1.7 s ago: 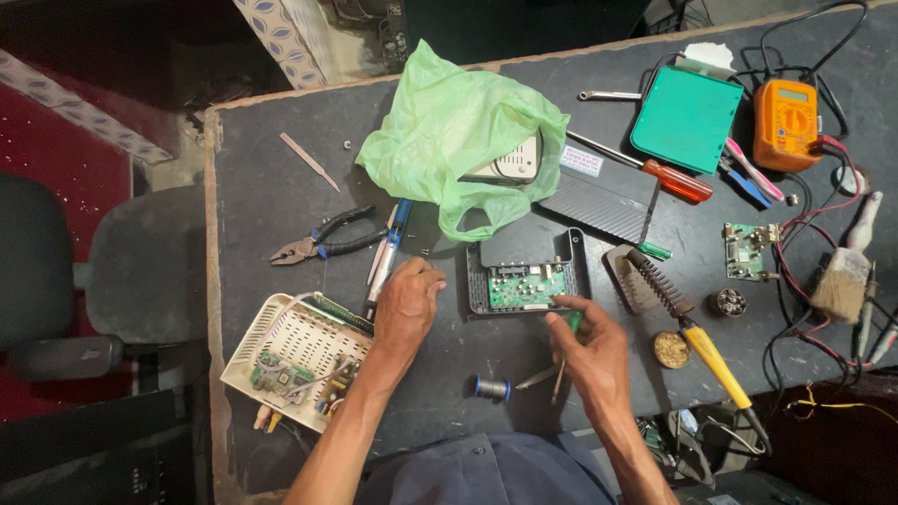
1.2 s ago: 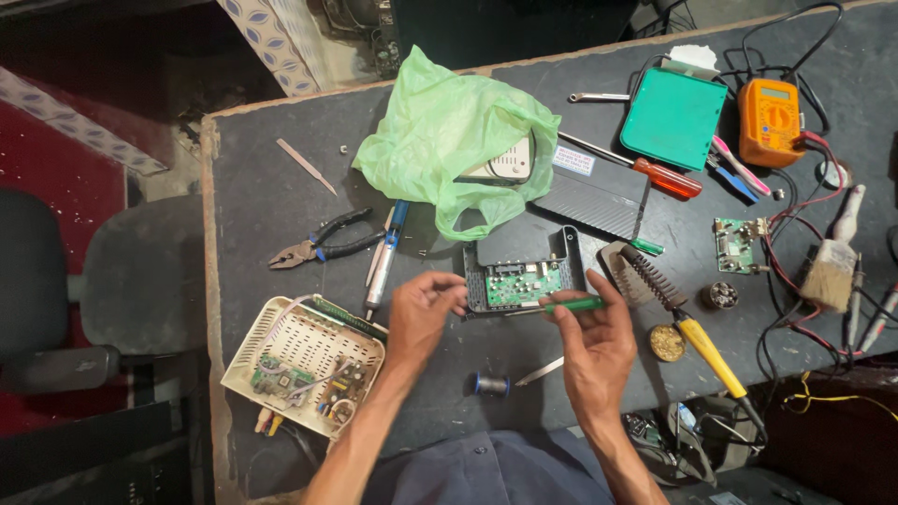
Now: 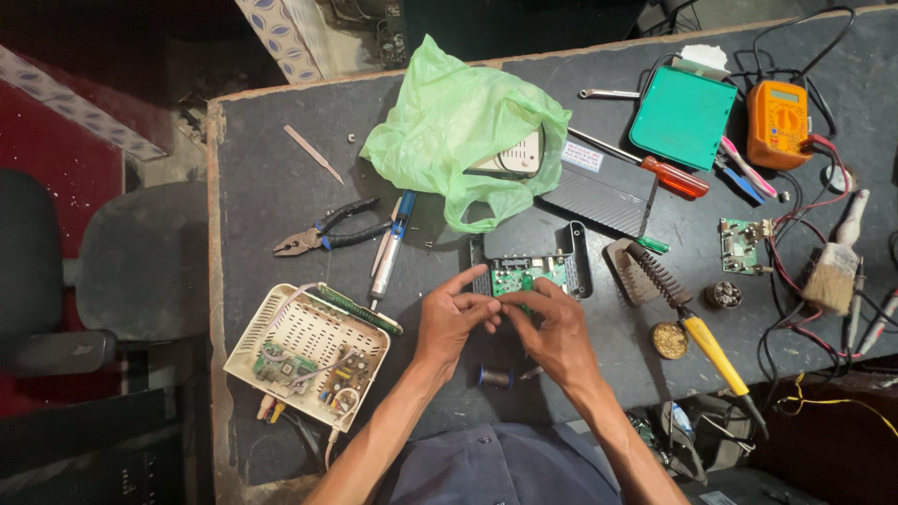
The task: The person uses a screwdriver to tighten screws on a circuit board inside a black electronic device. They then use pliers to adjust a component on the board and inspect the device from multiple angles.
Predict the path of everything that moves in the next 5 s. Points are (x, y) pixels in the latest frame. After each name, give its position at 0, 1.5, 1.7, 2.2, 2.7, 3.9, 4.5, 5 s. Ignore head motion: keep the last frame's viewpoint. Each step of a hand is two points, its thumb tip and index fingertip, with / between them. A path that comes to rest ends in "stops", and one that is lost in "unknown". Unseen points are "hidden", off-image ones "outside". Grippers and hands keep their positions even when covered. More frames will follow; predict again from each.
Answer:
small green-handled screwdriver: (530, 309) (513, 262) (504, 261) (498, 267) (562, 264) (517, 281) (513, 280) (501, 279)
left hand: (497, 305)/(486, 267) (500, 304)/(489, 283) stops
right hand: (506, 309)/(504, 294) (516, 287)/(510, 283) (513, 285)/(503, 280) (511, 288)/(497, 280) (554, 267)/(568, 227) (512, 286)/(526, 250) (508, 287)/(520, 250) (507, 284)/(504, 248)

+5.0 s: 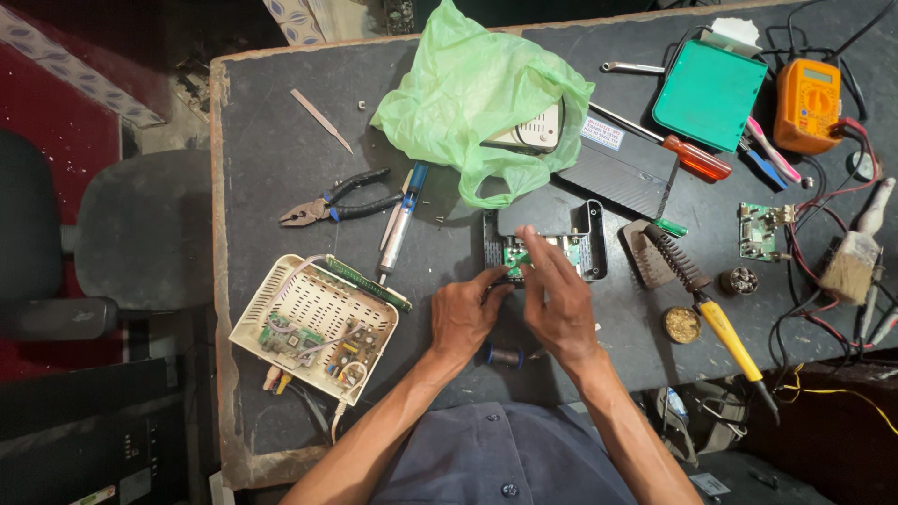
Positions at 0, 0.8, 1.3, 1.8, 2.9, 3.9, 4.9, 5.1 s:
small green-handled screwdriver: (519, 261) (514, 258) (518, 257) (517, 259) hidden (517, 257) (521, 259) (566, 260)
right hand: (524, 267)/(524, 229) (517, 263)/(517, 234) (519, 263)/(518, 229) (522, 262)/(520, 230) (524, 267)/(506, 235) (523, 261)/(518, 226) (527, 263)/(525, 231) (559, 257)/(572, 227)

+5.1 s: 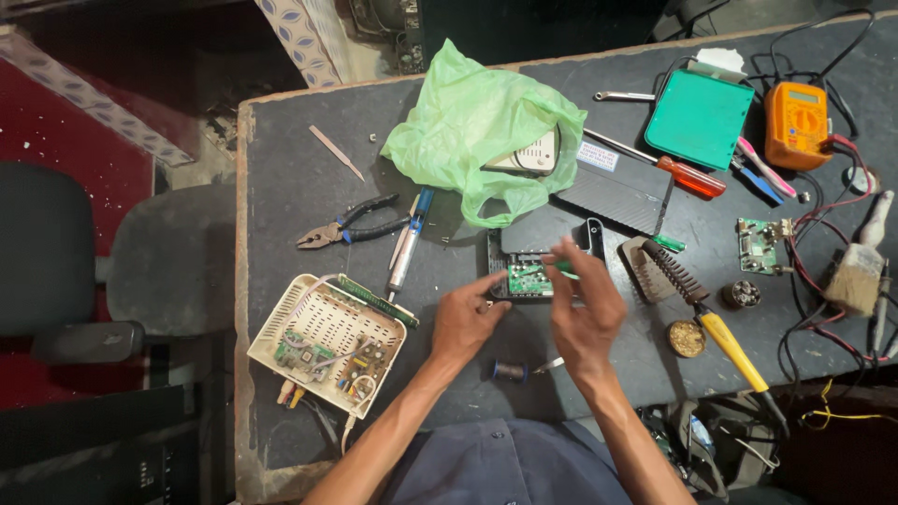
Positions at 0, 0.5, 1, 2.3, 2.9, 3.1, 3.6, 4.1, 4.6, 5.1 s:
small green-handled screwdriver: (558, 268) (638, 287) (637, 303) (605, 297) hidden hidden hidden hidden (625, 244) (612, 250)
black device with green circuit board: (543, 274) (553, 268) (553, 268) (545, 256) stops
left hand: (507, 305)/(504, 273) (454, 246)/(447, 242) (490, 266)/(490, 267) (546, 307)/(547, 283) (528, 307)/(540, 276) stops
right hand: (553, 267)/(563, 237) (631, 284)/(657, 253) (617, 314)/(613, 290) (591, 284)/(593, 278) (587, 269)/(586, 266) (584, 268)/(584, 264) (582, 266)/(583, 263) (583, 269)/(585, 263) (618, 248)/(634, 210) (610, 256)/(626, 213)

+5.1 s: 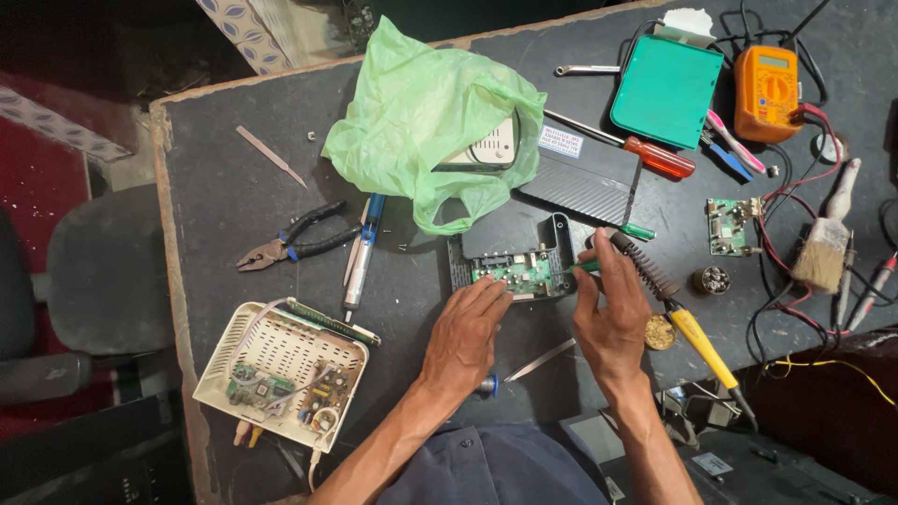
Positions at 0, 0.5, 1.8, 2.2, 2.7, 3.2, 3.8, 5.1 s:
small green-handled screwdriver: (585, 267) (584, 268) hidden hidden hidden (578, 270) hidden (529, 362)
left hand: (494, 328)/(509, 294) (493, 327)/(509, 293) (493, 328)/(511, 294) (494, 328)/(512, 294) (496, 328)/(512, 294) (493, 328)/(512, 294) (493, 328)/(510, 294) (502, 310)/(518, 251)
right hand: (584, 271)/(599, 228) (580, 271)/(596, 229) (570, 277)/(574, 239) (561, 275)/(572, 241) (565, 270)/(576, 242) (580, 267)/(582, 231) (569, 270)/(578, 241) (550, 374)/(539, 362)

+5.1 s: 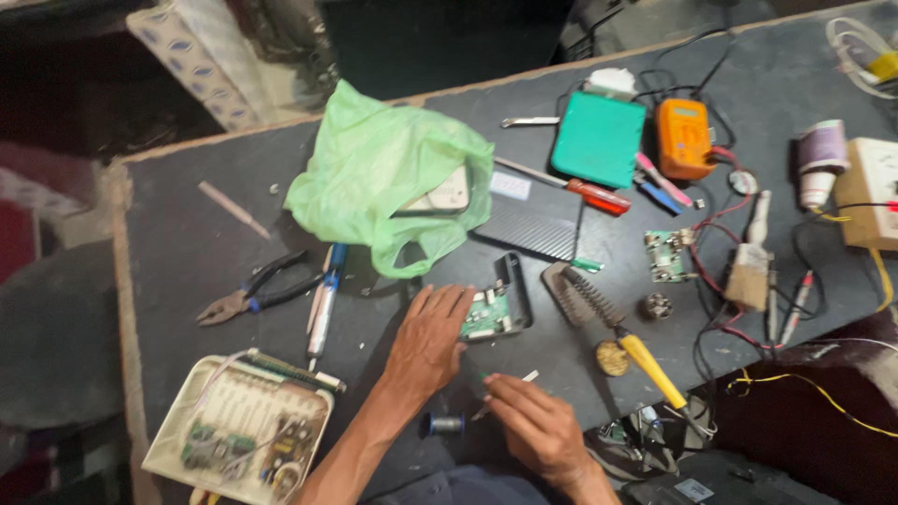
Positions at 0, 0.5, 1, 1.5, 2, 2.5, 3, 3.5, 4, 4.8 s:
small green-handled screwdriver: (485, 393) (513, 388) stops
black device with green circuit board: (474, 310) (461, 323) (468, 331) (464, 332) (460, 323) stops
small metal connector: (699, 203) (699, 203) (704, 195) (708, 189) (727, 250) (536, 347) (526, 359) (529, 364) (519, 374) (519, 366)
left hand: (460, 344)/(471, 286) (428, 348)/(465, 301) (422, 347)/(471, 303) (426, 364)/(468, 315) (484, 326)/(497, 307) (525, 354)/(531, 328) (521, 370)/(523, 355) (525, 364)/(518, 361) (513, 356)/(509, 380) (512, 353)/(507, 376)
right hand: (507, 404)/(495, 392) (707, 235)/(711, 227) (703, 207)/(697, 204) (724, 192)/(714, 185) (734, 268)/(734, 244) (547, 355)/(542, 334) (531, 371)/(528, 352) (530, 376)/(531, 361) (521, 385)/(525, 373) (522, 377)/(523, 362)

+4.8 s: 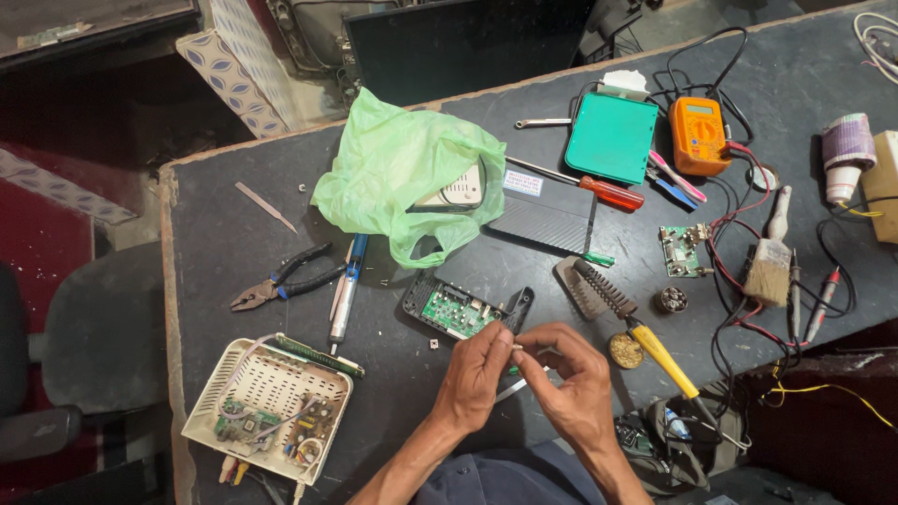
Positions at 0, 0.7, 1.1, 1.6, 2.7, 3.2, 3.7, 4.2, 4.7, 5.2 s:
black device with green circuit board: (462, 311) (462, 311) (462, 311) (462, 311) (462, 311) (462, 311) (458, 316) (453, 315) (445, 314) (381, 365)
small metal connector: (515, 346) (511, 343) (511, 344) (508, 344) (516, 333) (491, 284) stops
left hand: (507, 332)/(503, 356) (504, 330)/(504, 355) (502, 328)/(503, 354) (502, 330)/(504, 357) (514, 329)/(513, 352) (482, 300)/(477, 278) (458, 340)/(412, 317) (459, 333)/(444, 320) (458, 347)/(447, 312) (405, 397)/(367, 359)
right hand: (518, 356)/(518, 343) (516, 355)/(519, 338) (521, 356)/(520, 329) (513, 350)/(513, 337) (524, 342)/(522, 333) (541, 328)/(543, 316) (522, 295)/(529, 285) (527, 321)/(534, 316) (555, 345)/(548, 335) (499, 361)/(493, 347)

